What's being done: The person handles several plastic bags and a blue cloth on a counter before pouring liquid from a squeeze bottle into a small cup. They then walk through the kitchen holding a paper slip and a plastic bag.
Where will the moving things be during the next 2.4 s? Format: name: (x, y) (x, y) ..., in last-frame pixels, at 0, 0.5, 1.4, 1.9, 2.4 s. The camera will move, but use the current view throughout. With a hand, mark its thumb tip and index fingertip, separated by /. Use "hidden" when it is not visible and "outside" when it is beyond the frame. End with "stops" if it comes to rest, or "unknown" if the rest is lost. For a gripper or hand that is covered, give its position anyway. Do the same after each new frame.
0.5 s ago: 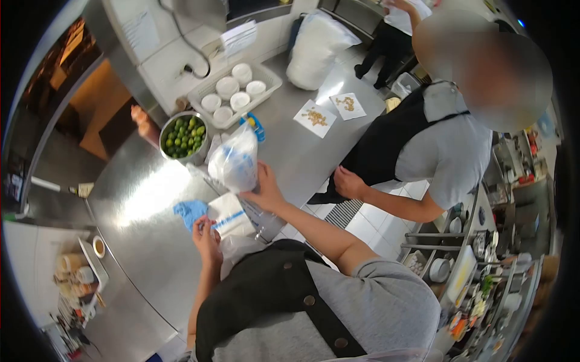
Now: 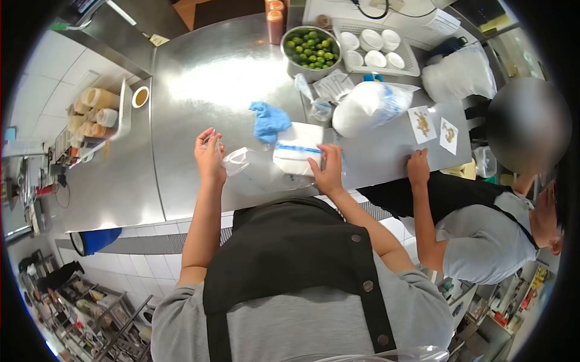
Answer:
clear plastic bag: (236, 163) (253, 166) (288, 168) (304, 171) (318, 183)
blue cloth: (269, 120) (265, 123) (289, 132) stops
left hand: (215, 133)/(212, 130) (244, 125)/(239, 124) (288, 145)/(285, 135) (301, 162)/(308, 160) (321, 174)/(331, 171)
right hand: (310, 161)/(319, 145) (270, 126)/(271, 116) (308, 149)/(308, 145) (317, 152)/(323, 152) (336, 164)/(343, 162)

